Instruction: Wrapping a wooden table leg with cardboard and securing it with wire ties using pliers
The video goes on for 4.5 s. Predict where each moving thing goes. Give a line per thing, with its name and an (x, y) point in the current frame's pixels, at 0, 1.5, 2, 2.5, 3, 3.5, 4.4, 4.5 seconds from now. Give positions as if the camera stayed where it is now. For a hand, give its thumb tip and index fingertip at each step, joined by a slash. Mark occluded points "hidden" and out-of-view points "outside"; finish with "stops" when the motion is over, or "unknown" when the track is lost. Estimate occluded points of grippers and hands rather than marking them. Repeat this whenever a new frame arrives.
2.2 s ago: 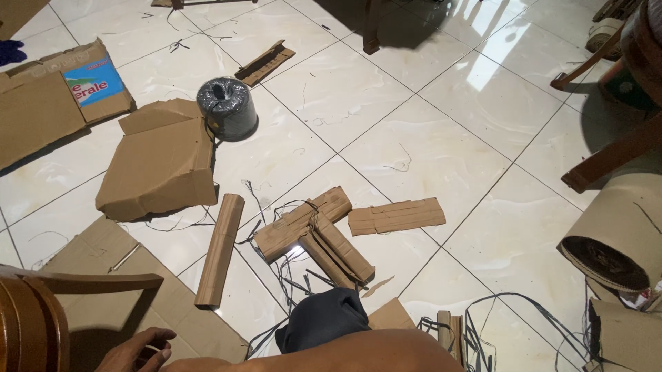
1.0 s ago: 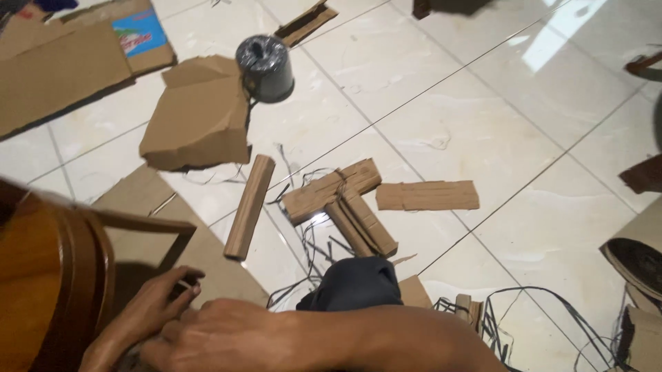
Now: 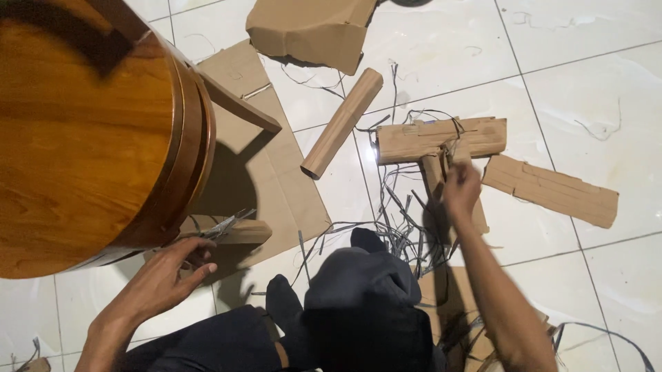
short black plastic string tie: (453, 170) (239, 316) (254, 256) (257, 214) (246, 220) (229, 258) (226, 268) (223, 270)
left hand: (214, 267)/(210, 255) (249, 305)/(265, 311) (256, 253)/(264, 258) (230, 214)/(233, 214) (237, 229)/(242, 236) (219, 260)/(225, 261) (226, 274)/(233, 269) (224, 275)/(231, 270)
right hand: (453, 172)/(450, 171) (208, 334)/(218, 309) (243, 258)/(270, 257) (258, 204)/(252, 206) (244, 219)/(243, 218) (233, 260)/(232, 260) (218, 266)/(217, 265) (216, 267)/(212, 265)

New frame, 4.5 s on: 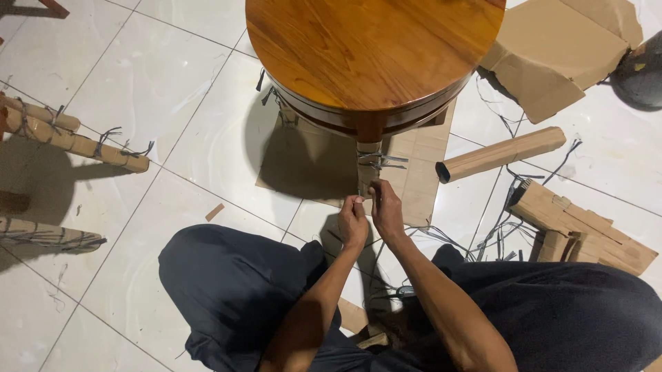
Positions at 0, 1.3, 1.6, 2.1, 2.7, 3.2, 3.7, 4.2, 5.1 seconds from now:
short black plastic string tie: (366, 195) (359, 192) (362, 190) (361, 191) (365, 193) (370, 182) stops
left hand: (358, 200)/(363, 201) (353, 198)/(350, 182) (356, 193)/(358, 188) (357, 192)/(358, 189) (355, 198)/(357, 196) (366, 188)/(364, 181) (372, 180)/(369, 187) (350, 176)/(346, 182) (366, 188)/(363, 191)
right hand: (371, 188)/(370, 185) (364, 194)/(362, 194) (364, 193)/(363, 195) (365, 193)/(363, 195) (376, 190)/(374, 186) (377, 190)/(376, 184) (373, 188)/(373, 189) (387, 178)/(382, 180) (393, 173)/(387, 171)

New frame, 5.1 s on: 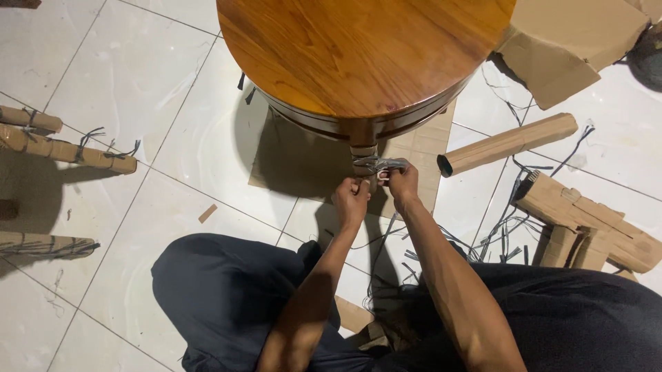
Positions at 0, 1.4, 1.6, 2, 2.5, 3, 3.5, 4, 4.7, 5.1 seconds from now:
right hand: (393, 165)/(386, 163) (373, 186)/(367, 192) (374, 185)/(366, 190) (385, 185)/(387, 179) (375, 180)/(377, 187) (386, 175)/(382, 188) (373, 182)/(376, 187) (378, 179)/(379, 182) (370, 180)/(373, 186) (370, 178)/(370, 181)

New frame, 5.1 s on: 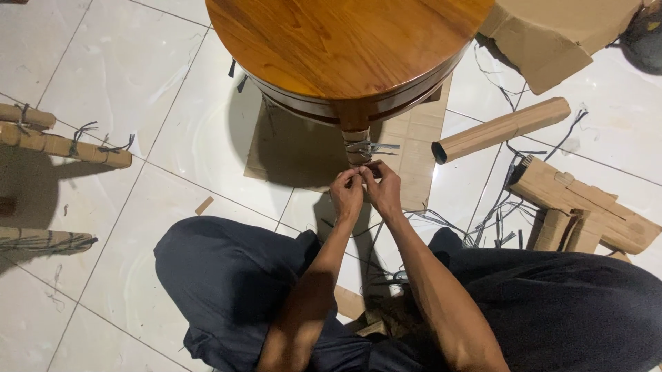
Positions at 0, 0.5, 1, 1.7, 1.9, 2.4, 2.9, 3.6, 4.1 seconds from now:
right hand: (363, 168)/(363, 171) (369, 168)/(364, 169) (369, 169)/(363, 169) (367, 169)/(362, 169) (363, 172)/(361, 175) (372, 178)/(370, 182) (370, 167)/(378, 153) (381, 167)/(372, 175) (393, 162)/(385, 167)

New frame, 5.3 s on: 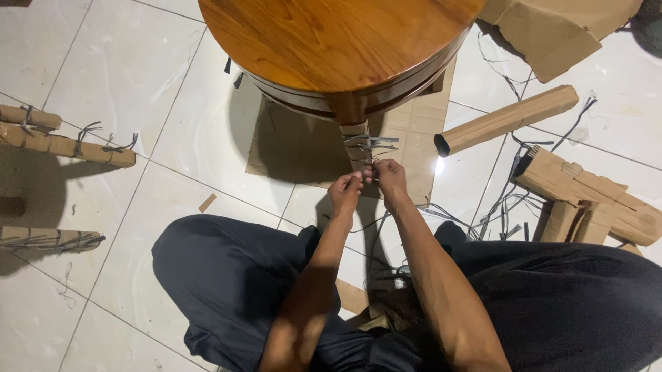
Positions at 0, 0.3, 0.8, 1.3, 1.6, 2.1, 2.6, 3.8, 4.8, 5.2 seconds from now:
left hand: (359, 176)/(357, 175) (357, 175)/(355, 175) (354, 176)/(353, 177) (354, 175)/(354, 177) (347, 174)/(348, 177) (343, 168)/(346, 169) (358, 171)/(354, 172) (363, 167)/(361, 172) stops
right hand: (375, 161)/(373, 164) (396, 160)/(396, 163) (373, 169)/(381, 152) (377, 162)/(373, 169) (377, 159)/(377, 162) (380, 156)/(379, 156) (380, 156)/(377, 157) (370, 170)/(370, 174) (370, 162)/(365, 165) (368, 162)/(364, 163)

